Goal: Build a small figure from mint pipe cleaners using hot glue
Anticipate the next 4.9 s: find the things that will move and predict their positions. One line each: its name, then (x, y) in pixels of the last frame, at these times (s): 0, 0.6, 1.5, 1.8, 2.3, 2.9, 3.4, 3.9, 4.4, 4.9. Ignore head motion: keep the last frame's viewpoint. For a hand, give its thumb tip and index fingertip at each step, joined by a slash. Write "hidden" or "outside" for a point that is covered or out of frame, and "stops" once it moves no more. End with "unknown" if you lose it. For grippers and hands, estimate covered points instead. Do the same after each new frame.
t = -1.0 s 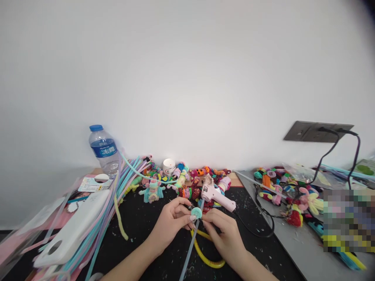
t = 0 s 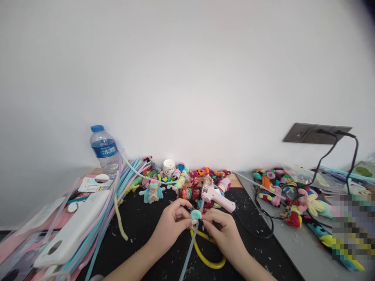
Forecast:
mint pipe cleaner coil: (196, 215) (199, 210) (200, 207) (200, 208) (196, 215) (195, 216) (195, 216) (196, 218) (195, 218) (199, 232)
left hand: (197, 220)/(192, 210) (197, 218)/(193, 208) (178, 199)/(183, 194) (182, 201)/(186, 201) (193, 217)/(197, 210) (195, 221)/(198, 214) (195, 214)/(193, 212) (198, 217)/(194, 213) (196, 215)/(194, 212) (201, 230)/(197, 226)
right hand: (202, 219)/(197, 224) (204, 216)/(202, 221) (207, 213)/(204, 218) (206, 213)/(203, 219) (203, 218)/(199, 223) (202, 220)/(199, 225) (206, 216)/(201, 219) (207, 213)/(207, 224) (208, 218)/(206, 228) (209, 216)/(209, 226)

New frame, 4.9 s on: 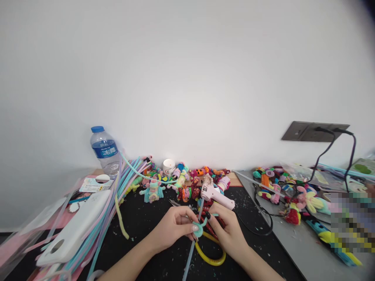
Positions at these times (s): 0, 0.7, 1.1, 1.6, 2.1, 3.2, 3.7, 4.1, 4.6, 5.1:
mint pipe cleaner coil: (198, 229) (184, 200) (182, 198) (184, 200) (185, 200) (181, 196) (177, 192) (181, 196) (195, 219) (190, 208)
pink hot glue gun: (213, 193) (211, 193) (215, 194) (216, 203) (215, 203) (214, 204) (215, 205) (213, 192) stops
left hand: (199, 228)/(196, 224) (184, 199)/(183, 197) (182, 197)/(181, 194) (184, 199)/(183, 196) (184, 199)/(183, 197) (180, 196)/(179, 193) (176, 193)/(175, 189) (181, 197)/(180, 195) (193, 216)/(196, 217) (189, 205)/(189, 205)
right hand: (208, 214)/(208, 224) (219, 204)/(216, 189) (217, 203)/(215, 190) (209, 212)/(207, 208) (209, 212)/(209, 210) (208, 212)/(204, 206) (210, 211)/(204, 204) (218, 202)/(216, 185) (213, 214)/(206, 201) (208, 216)/(202, 215)

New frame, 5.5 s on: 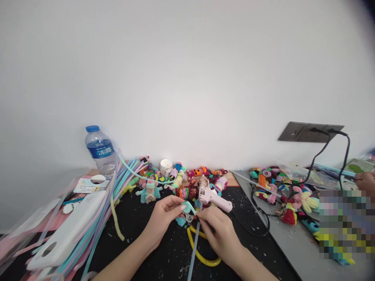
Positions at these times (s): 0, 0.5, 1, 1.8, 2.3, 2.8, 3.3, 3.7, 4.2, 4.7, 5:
mint pipe cleaner coil: (187, 207) (189, 208) (191, 211) (192, 215) (193, 216) (193, 215) (193, 214) (196, 210) (195, 209) (194, 211) (194, 212)
left hand: (186, 205)/(185, 204) (189, 208)/(186, 208) (191, 213)/(186, 211) (193, 217)/(188, 209) (194, 221)/(190, 209) (194, 221)/(190, 208) (195, 220)/(189, 205) (193, 218)/(188, 204) (191, 214)/(187, 202) stops
right hand: (202, 219)/(196, 218) (200, 220)/(193, 221) (200, 221)/(194, 222) (200, 222)/(194, 227) (197, 220)/(194, 226) (195, 220)/(193, 225) (195, 220)/(194, 223) (197, 216)/(198, 220) (197, 215)/(197, 219) (195, 219)/(198, 223) (195, 220)/(197, 223)

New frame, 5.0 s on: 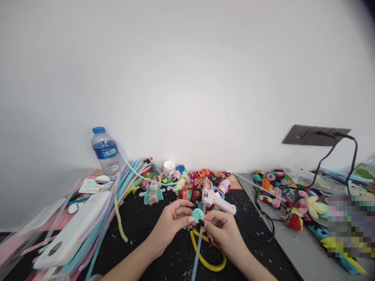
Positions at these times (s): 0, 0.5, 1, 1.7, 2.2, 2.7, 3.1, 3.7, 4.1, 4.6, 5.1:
mint pipe cleaner coil: (198, 215) (199, 214) (199, 215) (196, 218) (196, 217) (196, 222) (199, 228) (186, 204) stops
pink hot glue gun: (213, 197) (213, 197) (213, 197) (213, 197) (213, 197) (213, 197) (213, 197) (212, 197) (225, 198) (216, 205) (217, 205)
left hand: (195, 218)/(193, 207) (196, 217)/(193, 207) (196, 217)/(193, 208) (195, 219)/(195, 212) (196, 216)/(194, 208) (198, 220)/(196, 214) (199, 226)/(197, 224) (184, 203)/(184, 201) (183, 201)/(182, 196) (184, 202)/(184, 199) (184, 202)/(184, 199)
right hand: (199, 224)/(201, 227) (201, 219)/(202, 223) (199, 223)/(201, 226) (198, 225)/(197, 228) (208, 216)/(203, 217) (209, 217)/(205, 222) (209, 215)/(208, 222) (219, 208)/(217, 190) (216, 204)/(215, 197) (209, 211)/(214, 217) (208, 212)/(213, 215)

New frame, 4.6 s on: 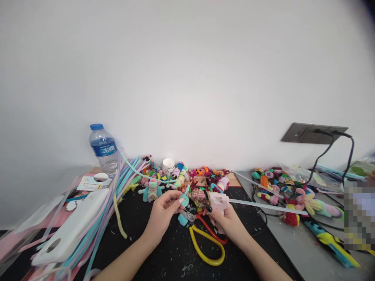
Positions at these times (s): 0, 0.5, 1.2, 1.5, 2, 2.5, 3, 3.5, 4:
mint pipe cleaner coil: (185, 200) (185, 200) (183, 199) (181, 197) (176, 192) (190, 209) (190, 207) stops
pink hot glue gun: (216, 201) (216, 201) (216, 201) (215, 202) (218, 196) (209, 190) (213, 192) stops
left hand: (183, 199)/(183, 196) (183, 199)/(183, 196) (182, 197)/(181, 195) (181, 196)/(180, 193) (176, 192)/(175, 189) (189, 206)/(190, 205) (189, 206)/(190, 205) stops
right hand: (208, 208)/(213, 214) (208, 208)/(212, 211) (208, 208)/(213, 213) (208, 209)/(211, 211) (214, 204)/(212, 203) (214, 209)/(210, 189) (208, 216)/(199, 204) (206, 217)/(196, 206) (205, 220)/(195, 207)

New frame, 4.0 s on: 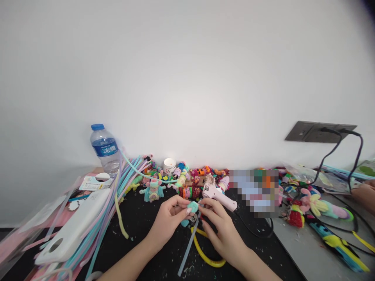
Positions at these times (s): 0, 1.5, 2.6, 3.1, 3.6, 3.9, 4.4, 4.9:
mint pipe cleaner coil: (193, 207) (200, 210) (199, 212) (196, 215) (196, 217) (196, 220) (197, 225) (188, 205)
left hand: (193, 208)/(190, 207) (190, 204)/(187, 210) (186, 201)/(186, 200) (194, 216)/(198, 212) (194, 215)/(194, 215) (196, 217)/(195, 215) (197, 222)/(195, 220) (187, 202)/(186, 200)
right hand: (206, 221)/(195, 208) (209, 213)/(203, 211) (207, 214)/(202, 212) (204, 218)/(199, 216) (207, 217)/(198, 214) (207, 216)/(199, 218) (206, 217)/(201, 222) (221, 204)/(220, 188)

